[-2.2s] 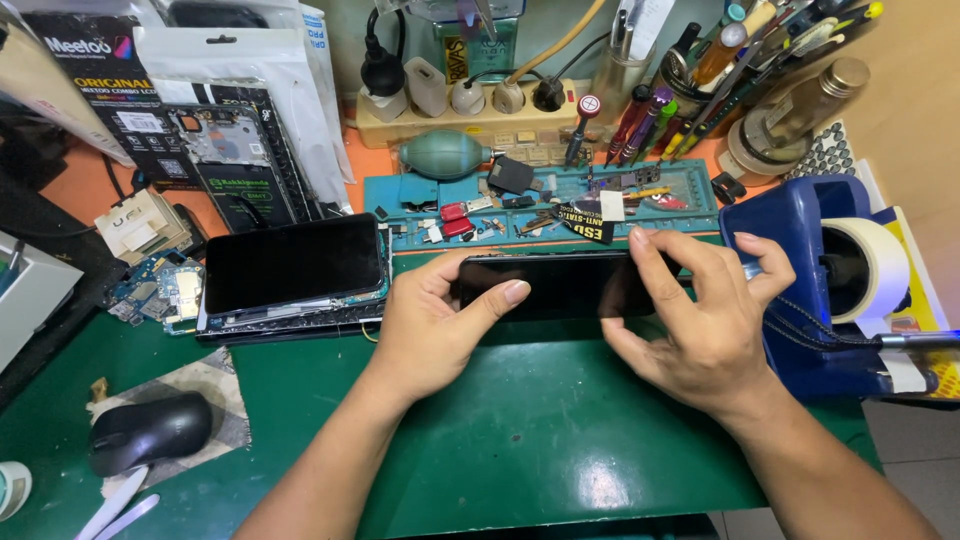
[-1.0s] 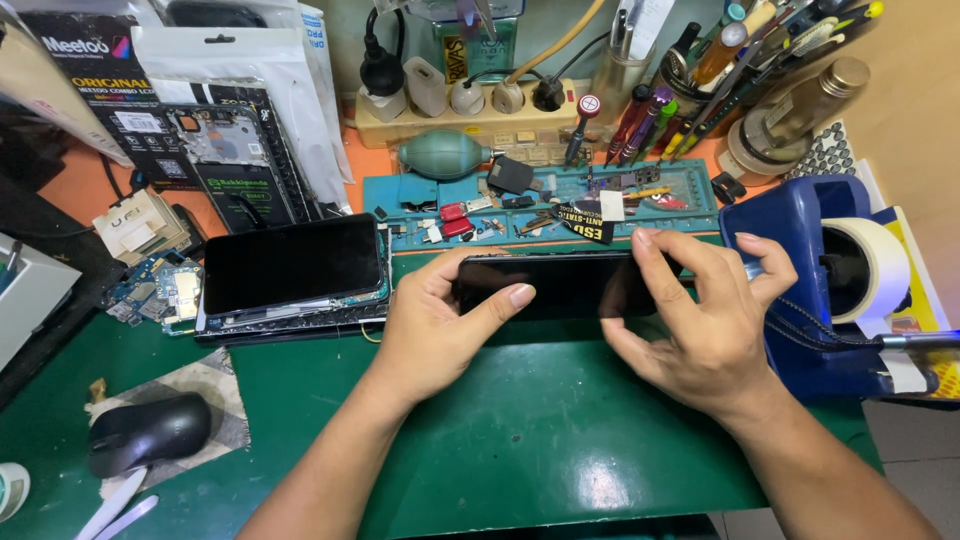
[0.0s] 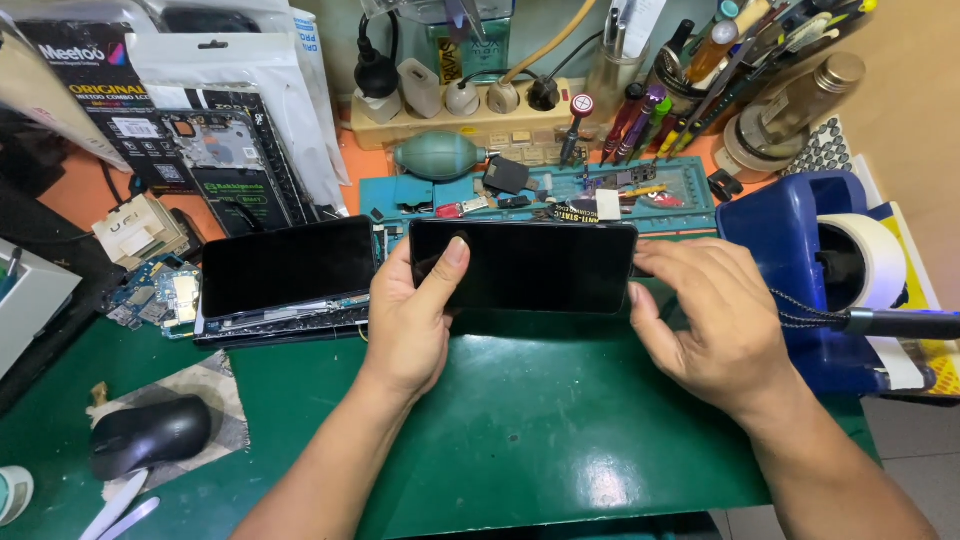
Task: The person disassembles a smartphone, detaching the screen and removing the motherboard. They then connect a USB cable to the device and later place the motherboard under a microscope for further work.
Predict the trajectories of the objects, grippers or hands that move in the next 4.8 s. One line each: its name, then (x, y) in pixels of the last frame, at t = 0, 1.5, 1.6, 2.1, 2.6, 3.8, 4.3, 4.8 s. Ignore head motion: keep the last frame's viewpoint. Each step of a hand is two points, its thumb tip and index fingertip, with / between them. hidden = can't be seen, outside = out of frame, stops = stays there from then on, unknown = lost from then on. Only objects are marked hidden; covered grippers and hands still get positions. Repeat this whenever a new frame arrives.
black smartphone with open back: (522, 267) (525, 281) (522, 288) (534, 298) (476, 308) (532, 329) (523, 321) (540, 327)
blue phone motherboard: hidden hidden hidden hidden (451, 228) (534, 274) (523, 267) (544, 286)
braided USB cable with blue-lit tester: (837, 321) outside outside outside hidden hidden hidden hidden
left hand: (461, 246)/(465, 227) (458, 250)/(463, 233) (457, 257)/(459, 242) (453, 272)/(448, 263) (381, 268)/(518, 237) (549, 323)/(576, 282) (546, 314)/(559, 269) (560, 326)/(566, 293)
right hand: (634, 282)/(641, 266) (694, 383)/(707, 378) (813, 432)/(824, 420) (749, 449)/(886, 357) (512, 383)/(490, 371) (716, 357)/(638, 328) (652, 394)/(604, 330) (626, 365)/(591, 321)

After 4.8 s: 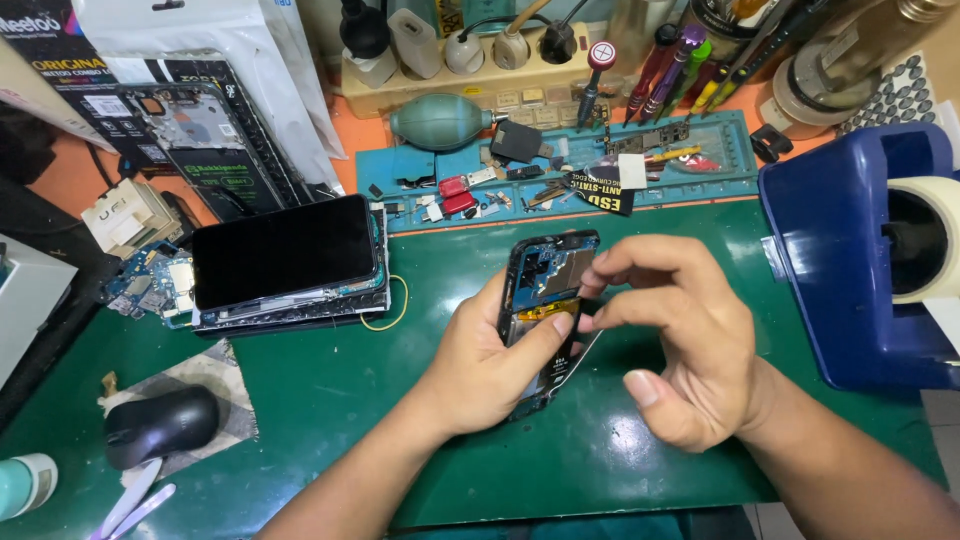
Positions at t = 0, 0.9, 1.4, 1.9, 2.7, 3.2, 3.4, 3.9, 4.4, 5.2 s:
black smartphone with open back: (546, 321) (538, 323) (537, 329) (510, 336) (529, 388) (579, 275) (575, 269) (573, 269) (469, 322) (469, 322)
blue phone motherboard: (550, 274) (542, 259) (555, 281) (584, 304) (572, 332) (568, 335) (568, 333) (567, 338) (565, 318) (557, 316)
left hand: (568, 321)/(575, 282) (562, 317)/(564, 270) (561, 317)/(564, 277) (530, 311)/(550, 259) (570, 383)/(554, 259) (554, 366)/(566, 238) (553, 347)/(558, 221) (545, 337)/(556, 239) (566, 396)/(547, 279) (564, 383)/(544, 277)
right hand: (642, 376)/(602, 320) (736, 254)/(692, 240) (616, 279)/(644, 241) (634, 338)/(636, 332) (611, 370)/(616, 376) (605, 370)/(615, 376) (605, 370)/(614, 376) (605, 372)/(612, 378) (601, 361)/(610, 357) (591, 357)/(620, 338)

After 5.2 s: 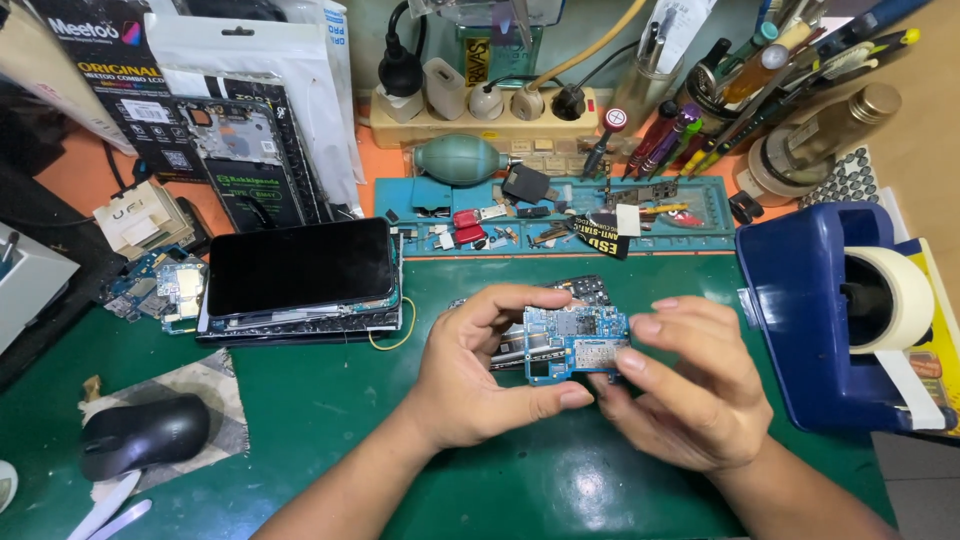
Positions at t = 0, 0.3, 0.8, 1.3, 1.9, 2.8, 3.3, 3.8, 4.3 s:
right hand: (599, 381)/(632, 363) (586, 381)/(626, 309) stops

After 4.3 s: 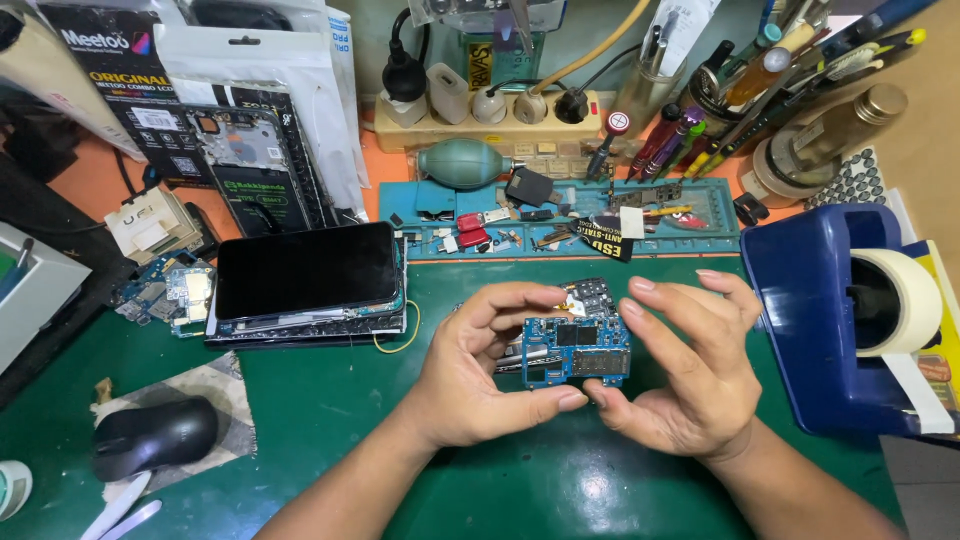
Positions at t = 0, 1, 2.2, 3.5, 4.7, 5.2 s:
left hand: (574, 405)/(557, 303) (573, 411)/(543, 321) (575, 413)/(542, 329) (568, 331)/(565, 371) (531, 350)/(543, 356) (525, 373)/(528, 329)
right hand: (594, 389)/(625, 315) (593, 389)/(627, 316) (595, 386)/(625, 315) (562, 422)/(554, 362) (628, 334)/(628, 305) unknown

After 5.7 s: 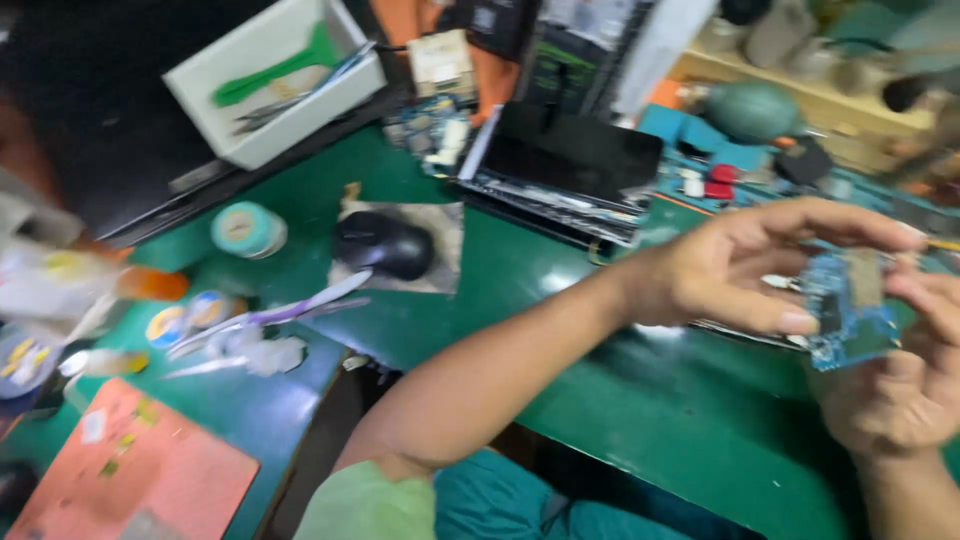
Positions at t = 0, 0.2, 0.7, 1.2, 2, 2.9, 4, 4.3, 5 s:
blue phone motherboard: (850, 307) (862, 324) (815, 295) outside outside outside outside outside (140, 535)
black computer mouse: (382, 245) (382, 245) (382, 245) (382, 245) (401, 232) (398, 238) (407, 231) stops
left hand: (809, 332)/(880, 246) (821, 343)/(858, 276) (773, 346)/(788, 274) outside outside outside outside outside outside
right hand: (906, 382)/(924, 284) (864, 388)/(945, 305) (799, 355)/(870, 307) (463, 348)/(442, 319) (375, 274)/(343, 232) (369, 280)/(337, 244) (377, 269)/(353, 241) (378, 268)/(352, 233) (377, 273)/(351, 244)

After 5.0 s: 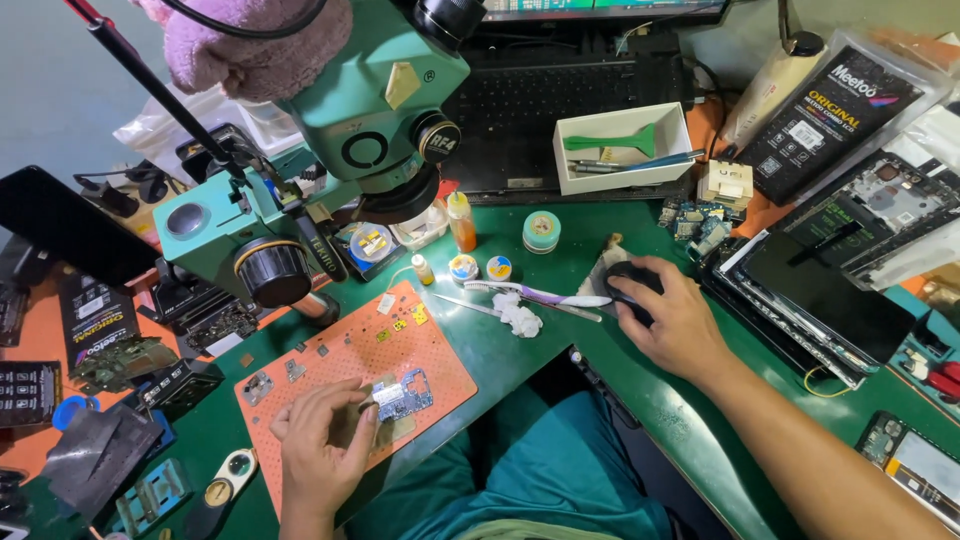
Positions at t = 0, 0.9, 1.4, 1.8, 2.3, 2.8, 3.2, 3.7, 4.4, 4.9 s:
blue phone motherboard: (402, 396) (402, 394) (401, 396) (401, 396) (401, 395) (399, 395) (399, 394) (396, 397) (349, 370) (359, 355)
left hand: (375, 411)/(367, 401) (377, 411)/(368, 403) (375, 411)/(366, 403) (376, 412)/(368, 404) (378, 413)/(369, 405) (377, 414)/(369, 408) (377, 413)/(370, 408) (392, 427)/(376, 406) (346, 404)/(288, 391) (365, 395)/(303, 377)
right hand: (618, 308)/(614, 279) (623, 301)/(622, 271) (617, 311)/(613, 281) (616, 309)/(611, 281) (615, 309)/(612, 276) (620, 309)/(614, 280) (617, 308)/(610, 280) (613, 311)/(620, 260) (378, 399)/(360, 329) (369, 372)/(360, 316)

